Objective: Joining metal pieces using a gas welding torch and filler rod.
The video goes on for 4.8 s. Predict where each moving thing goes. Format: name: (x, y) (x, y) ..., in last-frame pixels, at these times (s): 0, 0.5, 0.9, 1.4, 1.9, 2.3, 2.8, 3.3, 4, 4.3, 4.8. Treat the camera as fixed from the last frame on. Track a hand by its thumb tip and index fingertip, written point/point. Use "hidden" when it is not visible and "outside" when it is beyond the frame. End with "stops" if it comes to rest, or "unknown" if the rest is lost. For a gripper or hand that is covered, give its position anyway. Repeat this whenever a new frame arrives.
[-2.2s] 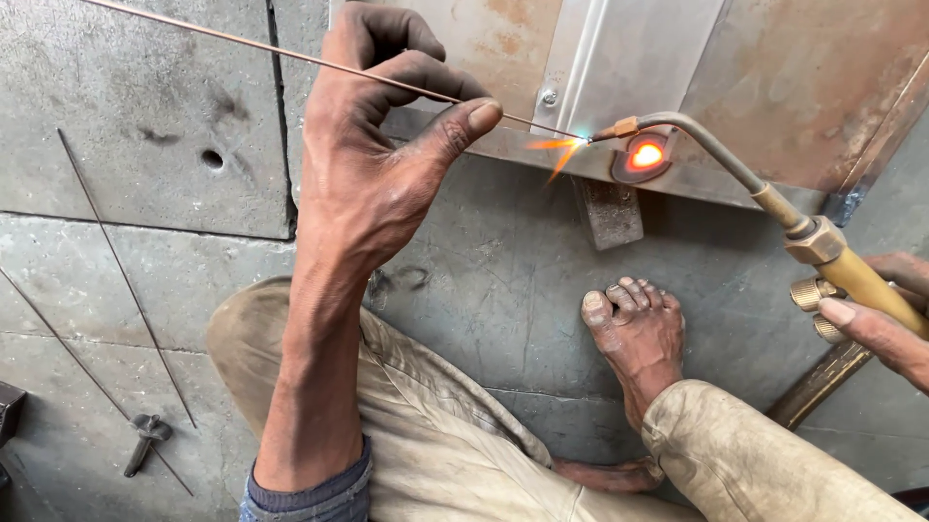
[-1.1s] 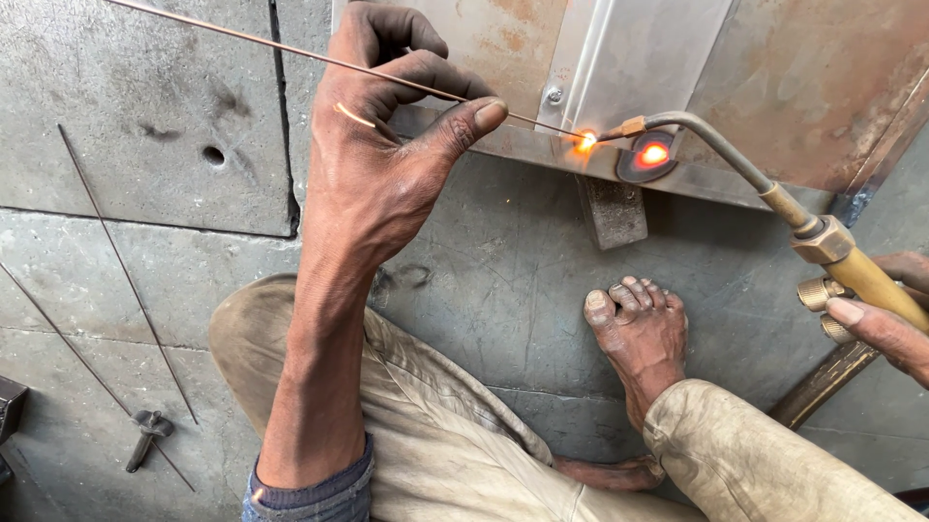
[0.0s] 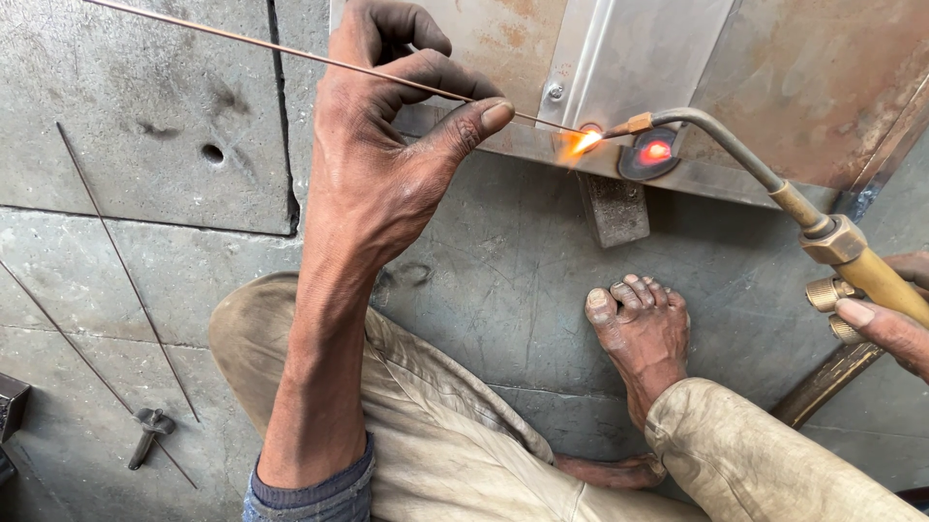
thin copper-coloured filler rod: (312, 57) (319, 57) (323, 57) (307, 55) (325, 57) (331, 60) stops

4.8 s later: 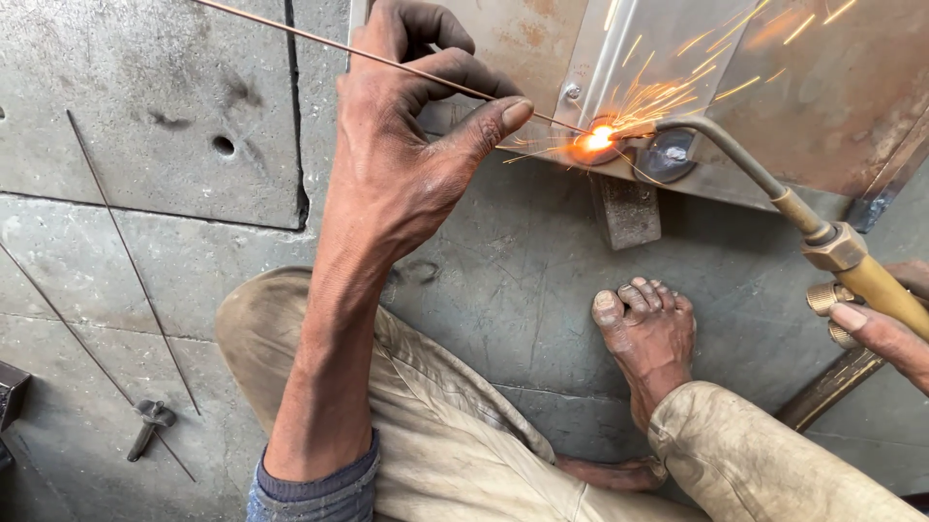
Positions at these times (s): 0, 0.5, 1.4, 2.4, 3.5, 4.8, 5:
brass gas welding torch: (833, 246) (835, 243) (849, 244) (840, 240) (836, 238) (864, 238) (860, 232)
thin copper-coloured filler rod: (356, 52) (352, 51) (355, 48) (361, 45) (362, 47) (33, 71) outside
left hand: (527, 116)/(498, 89) (537, 117)/(505, 99) (539, 113)/(510, 87) (541, 114)/(508, 91) (535, 115)/(509, 86) (148, 23)/(145, 5) (86, 7)/outside
right hand: (600, 300)/(626, 317) (600, 298)/(627, 315) (602, 297)/(629, 314) (604, 298)/(626, 314) (602, 298)/(623, 306) (603, 286)/(625, 292) (601, 282)/(623, 287)

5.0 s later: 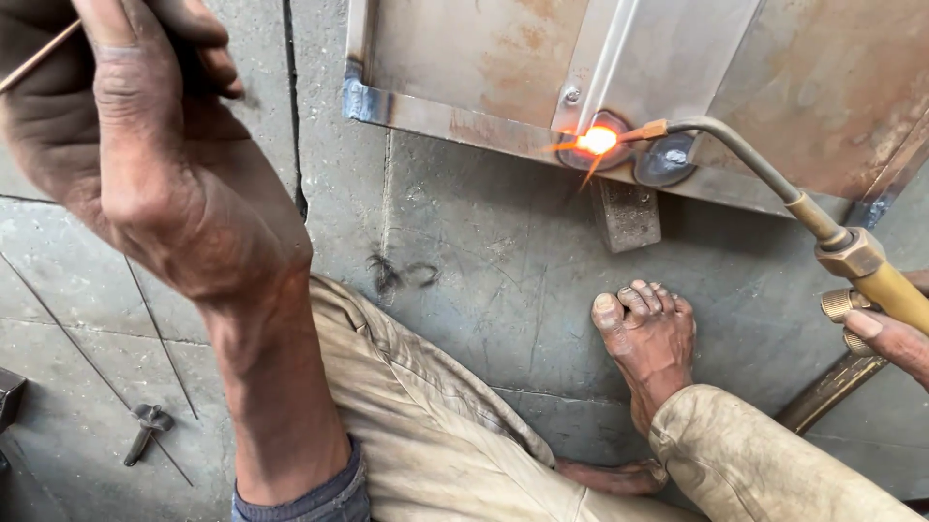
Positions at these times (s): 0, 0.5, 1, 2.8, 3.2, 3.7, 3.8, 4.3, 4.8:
brass gas welding torch: (849, 252) (843, 249) (848, 236) hidden hidden hidden hidden hidden outside
thin copper-coloured filler rod: (44, 54) (22, 105) (17, 106) (197, 155) (197, 155) (197, 155) (197, 155) (197, 155) (216, 182)
left hand: (120, 35)/(165, 23) (119, 45)/(168, 21) (115, 67)/(168, 40) unknown

